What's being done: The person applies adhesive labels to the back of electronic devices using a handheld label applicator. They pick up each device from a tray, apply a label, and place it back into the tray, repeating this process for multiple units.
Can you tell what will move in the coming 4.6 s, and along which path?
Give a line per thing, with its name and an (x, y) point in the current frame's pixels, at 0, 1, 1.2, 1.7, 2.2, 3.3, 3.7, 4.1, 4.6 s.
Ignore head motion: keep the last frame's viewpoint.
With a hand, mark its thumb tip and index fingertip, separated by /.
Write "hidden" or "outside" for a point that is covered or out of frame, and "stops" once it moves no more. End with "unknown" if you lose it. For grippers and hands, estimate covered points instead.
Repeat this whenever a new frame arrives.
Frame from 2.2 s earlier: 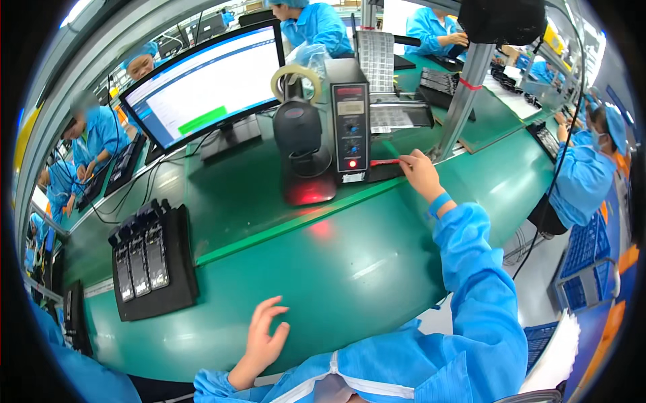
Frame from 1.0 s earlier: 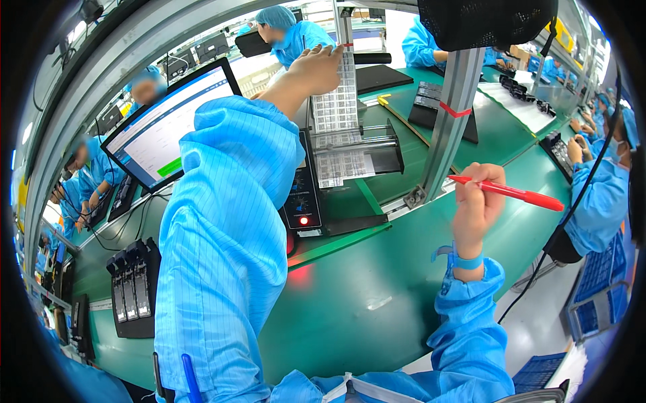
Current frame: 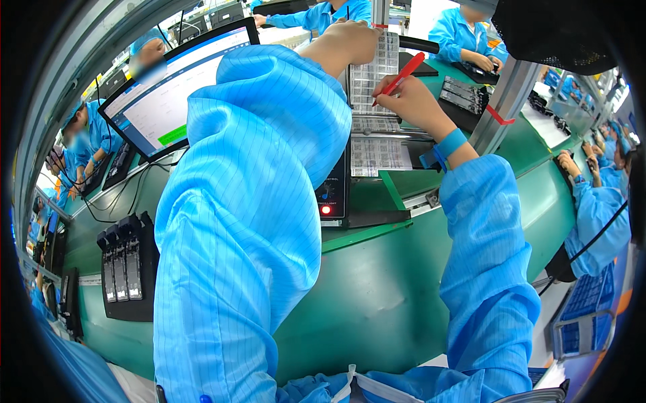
red pen: (399, 78) (399, 73) (402, 66) (405, 63) (423, 72) (427, 59) (456, 174) (399, 200) (388, 195)
left hand: (362, 50)/(377, 32) (364, 50)/(381, 30) (363, 49)/(382, 29) (365, 53)/(382, 31) (366, 53)/(381, 30) (367, 53)/(385, 30) (370, 46)/(378, 16) (198, 358)/(168, 286) (142, 333)/(145, 325)
right hand: (381, 98)/(379, 97) (378, 91)/(378, 89) (379, 84)/(379, 82) (379, 73)/(380, 70) (400, 87)/(403, 90) (401, 66)/(402, 67) (418, 160)/(422, 156) (427, 206)/(427, 206) (403, 194)/(402, 188)

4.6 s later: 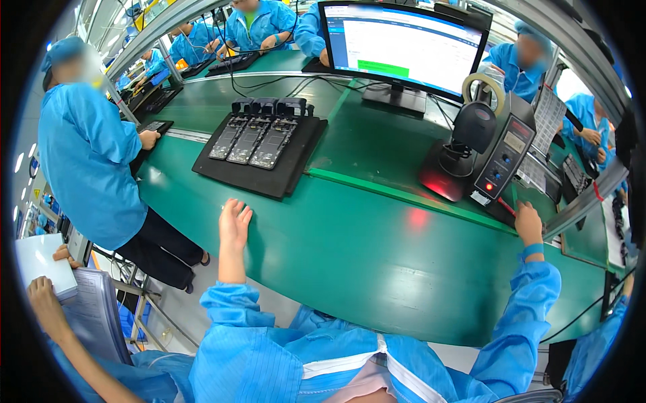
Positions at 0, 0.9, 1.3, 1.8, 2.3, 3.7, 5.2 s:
black foam tray: (257, 151) (255, 163) (260, 192) (316, 228) (398, 268) (428, 268) (428, 268)
open dark purple device: (229, 133) (226, 140) (223, 169) (273, 207) (368, 243) (417, 209) (408, 212)
open dark purple device: (250, 136) (252, 144) (256, 175) (317, 211) (409, 255) (448, 260) (448, 260)
open dark purple device: (275, 139) (281, 149) (290, 181) (358, 213) (449, 265) hidden (481, 257)
white barcode label: hidden hidden hidden hidden hidden (459, 163) (425, 218)
left hand: (232, 199)/(235, 196) (232, 187)/(223, 180) (241, 223)/(233, 212) (216, 234)/(235, 231) (329, 249)/(328, 221) (406, 236)/(418, 219) (402, 237)/(403, 209)
right hand: (519, 213)/(519, 209) (339, 230)/(334, 222) (316, 203)/(317, 190) (395, 244)/(396, 217) (470, 299)/(481, 280) (472, 170)/(464, 171) (419, 229)/(443, 200)

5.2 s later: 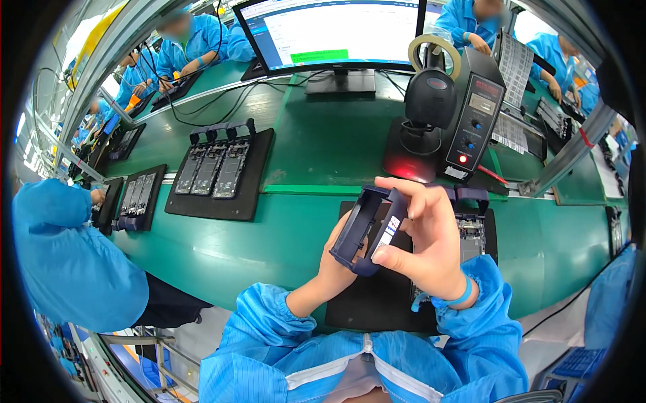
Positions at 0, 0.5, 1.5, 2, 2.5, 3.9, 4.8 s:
open dark purple device: (365, 232) (357, 250) (368, 264) stops
open dark purple device: (433, 252) (433, 252) (432, 250) (367, 150) (381, 175) (430, 270) (442, 290)
open dark purple device: (470, 234) (470, 234) (470, 234) (470, 234) (470, 234) (470, 234) (438, 241)
white barcode label: (388, 234) (356, 173) (374, 194) stops
white barcode label: hidden hidden (492, 160) (466, 147) (483, 176) (426, 197) hidden
left hand: (376, 242)/(370, 211) (359, 261)/(351, 230) (429, 272)/(433, 254) (377, 154)/(382, 148) (398, 193)/(398, 178) (420, 270)/(416, 243) (443, 268)/(446, 254)
right hand: (378, 257)/(404, 211) (545, 146)/(544, 148) (515, 137)/(502, 154) (482, 134)/(477, 149) (475, 183)/(489, 163) (486, 176)/(489, 175) (526, 145)/(520, 154)

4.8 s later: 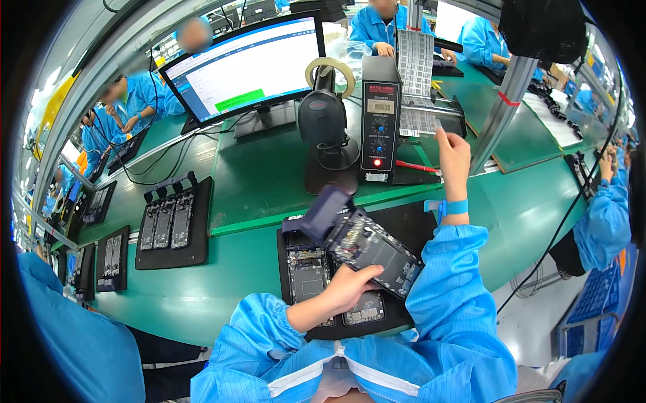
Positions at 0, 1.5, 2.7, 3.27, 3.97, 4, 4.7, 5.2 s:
open dark purple device: (365, 245) (297, 213) (328, 248) (420, 253) (417, 265) (418, 265) (410, 264) (402, 265)
white barcode label: (438, 125) (355, 221) (345, 243) (418, 190) (414, 207) (414, 208) (403, 209) (394, 213)
left hand: (380, 268)/(383, 255) (325, 233)/(316, 203) (342, 265)/(335, 216) (311, 309)/(290, 274) (310, 321)/(296, 292) stops
right hand: (437, 129)/(436, 139) (341, 251)/(354, 206) (317, 288)/(310, 267) (426, 257)/(432, 238) (436, 255)/(436, 243) (436, 256)/(436, 244) (433, 256)/(434, 243) (420, 263)/(428, 253)

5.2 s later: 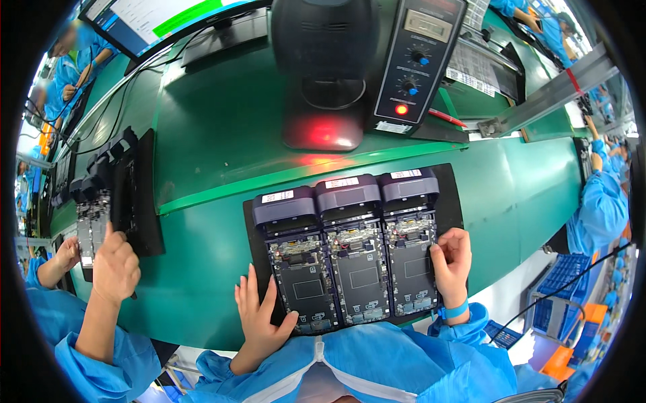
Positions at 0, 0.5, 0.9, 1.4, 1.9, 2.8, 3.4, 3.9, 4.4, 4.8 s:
black foam tray: (355, 257) (355, 257) (371, 252) (381, 263) (494, 243) (546, 200) hidden hidden hidden hidden
open dark purple device: (300, 270) (300, 270) (289, 267) (298, 270) (459, 232) (541, 192) hidden hidden hidden hidden
open dark purple device: (356, 257) (356, 257) (356, 264) (369, 270) (504, 242) (553, 192) hidden hidden hidden hidden
open dark purple device: (412, 249) (416, 247) (481, 284) (497, 316) (560, 283) (566, 195) hidden hidden hidden hidden
black foam tray: (109, 212) (109, 212) (109, 212) (109, 212) (109, 212) (109, 212) (109, 212) (149, 204) (146, 220) (171, 268)
open dark purple device: hidden (92, 233) (92, 233) (92, 233) (92, 233) (92, 233) (92, 233) (93, 236) (92, 245) (108, 281)
open dark purple device: hidden (107, 236) (107, 236) (107, 236) (107, 236) (107, 236) (107, 236) (123, 210) (121, 221) (141, 269)
open dark purple device: hidden (126, 242) (126, 242) (126, 242) (126, 242) (126, 242) (126, 242) (151, 198) (149, 209) (176, 261)
white barcode label: (406, 174) (413, 172) (387, 165) (399, 165) hidden hidden hidden hidden hidden hidden
left hand: (295, 314)/(274, 280) (292, 314)/(275, 280) (283, 307)/(269, 278) (255, 301)/(254, 264) (409, 262)/(419, 234) (416, 273)/(431, 249) (344, 262)/(342, 242) (141, 259)/(142, 249) (151, 259)/(136, 253) (186, 308)/(165, 296)
right hand: (433, 246)/(444, 236) (435, 243)/(451, 239) (411, 246)/(428, 230) (462, 257)/(468, 239) (419, 289)/(440, 263) (517, 219)/(523, 202) (544, 180)/(550, 181) (432, 227)/(426, 218) (270, 269)/(258, 261) (230, 251)/(222, 230)

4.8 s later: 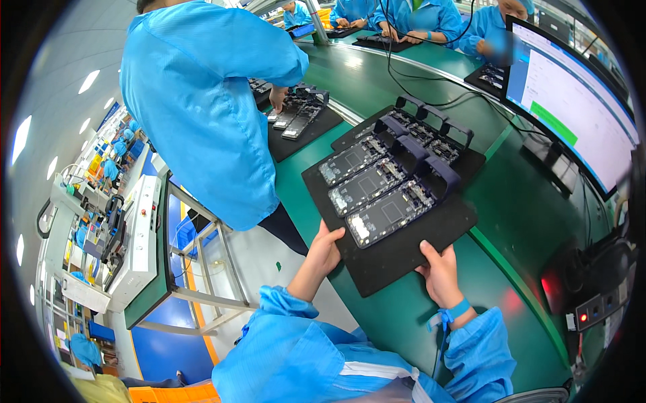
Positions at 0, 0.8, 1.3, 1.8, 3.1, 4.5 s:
black foam tray: (386, 207) (422, 289) (426, 301) (428, 299) (456, 318) (456, 318)
open dark purple device: (358, 156) (386, 248) (400, 255) (397, 262) (437, 290) (437, 290)
open dark purple device: (373, 181) (419, 282) (428, 288) (428, 291) (468, 319) (468, 319)
open dark purple device: (399, 209) (458, 305) (459, 316) (459, 315) (494, 344) (494, 344)
left hand: (345, 230)/(340, 209) (333, 271)/(342, 244) (355, 269)/(369, 243) (370, 282)/(386, 252) (412, 299)/(433, 266) (409, 260)/(429, 250)
right hand: (424, 245)/(428, 232) (484, 333)/(497, 304) (494, 368)/(521, 348) (453, 370)/(471, 359) (504, 376)/(511, 369) (606, 311)/(598, 307)

